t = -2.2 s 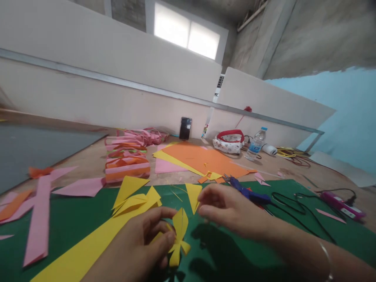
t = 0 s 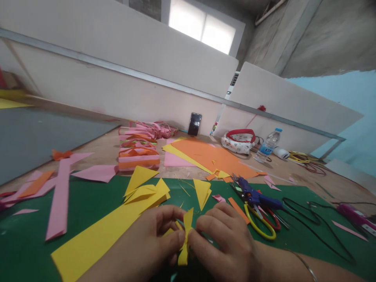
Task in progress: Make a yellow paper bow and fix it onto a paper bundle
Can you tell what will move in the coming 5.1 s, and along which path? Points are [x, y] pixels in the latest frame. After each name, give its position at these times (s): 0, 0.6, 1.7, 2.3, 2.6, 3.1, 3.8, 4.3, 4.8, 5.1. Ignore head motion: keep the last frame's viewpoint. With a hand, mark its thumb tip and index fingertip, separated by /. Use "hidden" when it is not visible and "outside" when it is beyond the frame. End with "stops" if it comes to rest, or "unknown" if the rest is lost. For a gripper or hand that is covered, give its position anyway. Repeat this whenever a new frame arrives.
yellow paper bow: [186, 237] [185, 237] [188, 230] [189, 233] [189, 227] [190, 228] [188, 224] [190, 230] [194, 216] [196, 213]
left hand: [187, 237]/[190, 225] [188, 235]/[191, 222] [190, 234]/[192, 205] [194, 234]/[196, 206] [192, 225]/[191, 199] [190, 229]/[190, 207] [189, 230]/[180, 199] [194, 222]/[186, 203] [181, 206]/[170, 193] [183, 209]/[172, 199]
right hand: [198, 237]/[192, 241] [198, 238]/[193, 243] [194, 244]/[191, 215] [197, 248]/[196, 231] [198, 245]/[193, 219] [189, 244]/[187, 219] [197, 248]/[189, 214] [196, 233]/[196, 230] [199, 223]/[202, 216] [202, 221]/[205, 213]

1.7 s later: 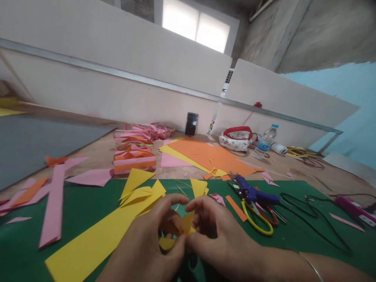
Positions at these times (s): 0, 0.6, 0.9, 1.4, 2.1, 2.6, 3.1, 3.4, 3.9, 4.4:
yellow paper bow: [183, 230] [185, 233] [185, 228] [186, 228] [184, 224] [185, 230] [189, 216] [191, 213] [189, 210] [192, 231]
left hand: [185, 234]/[187, 205] [189, 234]/[191, 206] [187, 225]/[187, 199] [186, 229]/[186, 207] [184, 230]/[176, 199] [189, 222]/[182, 204] [176, 207]/[166, 194] [177, 210]/[168, 200] [194, 211]/[185, 222] [196, 225]/[189, 230]
right hand: [190, 244]/[186, 215] [192, 248]/[191, 231] [193, 244]/[188, 219] [184, 244]/[183, 219] [192, 248]/[184, 215] [191, 233]/[191, 230] [194, 223]/[197, 215] [197, 220]/[199, 213] [189, 220]/[192, 216] [275, 200]/[259, 189]

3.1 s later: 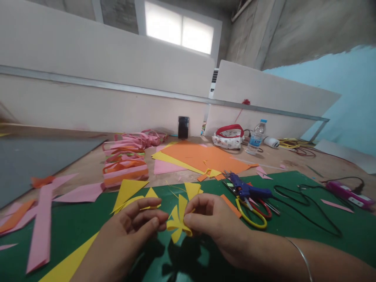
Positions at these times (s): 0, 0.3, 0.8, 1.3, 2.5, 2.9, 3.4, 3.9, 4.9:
yellow paper bow: [179, 222] [180, 218] [179, 215] [183, 235] [178, 239] [180, 239] [180, 243] [184, 245] [180, 259]
blue hot glue gun: [245, 190] [245, 190] [245, 190] [245, 190] [229, 256] [230, 255] [229, 260] [261, 193] [264, 197]
left hand: [167, 213]/[158, 202] [168, 217]/[160, 207] [183, 216]/[177, 227] [187, 229]/[181, 235] [183, 246]/[179, 242] [183, 239]/[181, 223] [179, 243]/[181, 219] [186, 245]/[177, 240] [187, 255]/[183, 245]
right hand: [184, 227]/[186, 219] [186, 225]/[189, 216] [180, 225]/[182, 221] [267, 193]/[252, 184] [233, 270]/[232, 266] [232, 267]/[230, 265] [232, 280]/[233, 275] [270, 193]/[259, 181] [194, 255]/[187, 260]

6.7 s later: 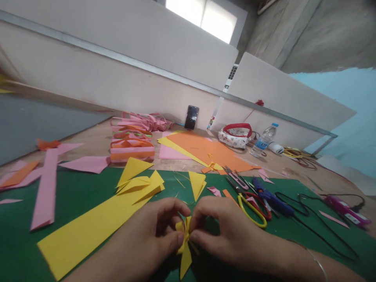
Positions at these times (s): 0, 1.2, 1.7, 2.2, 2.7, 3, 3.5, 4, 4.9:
yellow paper bow: [186, 240] [187, 241] [186, 241] [190, 237] [192, 225] [189, 228] [189, 232] stops
left hand: [197, 231]/[190, 221] [192, 238]/[191, 217] [190, 232]/[186, 210] [195, 213]/[187, 209] [192, 201]/[185, 226] [196, 206]/[189, 229] [191, 215]/[182, 225] [194, 223]/[189, 223] [195, 224]/[190, 225]
right hand: [196, 236]/[195, 239] [197, 236]/[200, 241] [195, 233]/[188, 212] [198, 227]/[188, 211] [199, 222]/[192, 207] [197, 222]/[191, 215] [190, 228]/[187, 214] [191, 231]/[185, 203] [191, 232]/[184, 205]

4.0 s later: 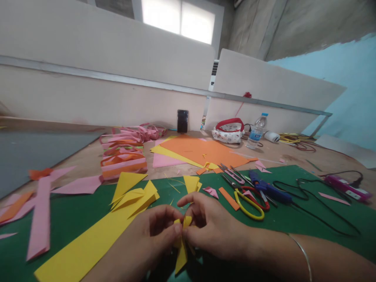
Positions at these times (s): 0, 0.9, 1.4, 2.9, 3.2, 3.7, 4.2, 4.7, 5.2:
yellow paper bow: [182, 238] [183, 239] [179, 242] [173, 226] [173, 228] [175, 225] [179, 227] [182, 233] [183, 232]
left hand: [186, 228]/[183, 228] [186, 229]/[184, 230] [186, 231]/[181, 226] [182, 218]/[173, 227] [182, 219]/[173, 229] [181, 217]/[172, 227] [181, 225]/[184, 232] [185, 230]/[185, 240] [187, 236]/[185, 240]
right hand: [185, 235]/[178, 209] [185, 237]/[176, 211] [186, 239]/[175, 218] [185, 239]/[178, 247] [184, 231]/[177, 239] [183, 238]/[179, 245] [182, 219]/[181, 229] [185, 214]/[187, 222] [185, 221]/[186, 228]

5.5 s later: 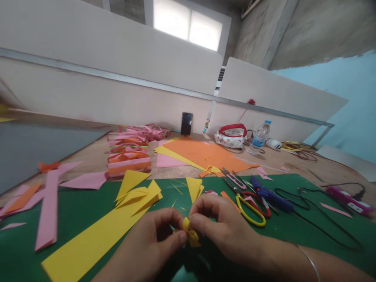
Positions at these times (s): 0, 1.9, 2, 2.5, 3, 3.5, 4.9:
yellow paper bow: [189, 230] [186, 222] [186, 222] [184, 230] stops
right hand: [191, 221]/[191, 224] [189, 224]/[186, 208] [185, 245]/[187, 218] [191, 228]/[185, 218] [192, 232]/[184, 218] [187, 237]/[181, 218] [192, 231]/[184, 214]

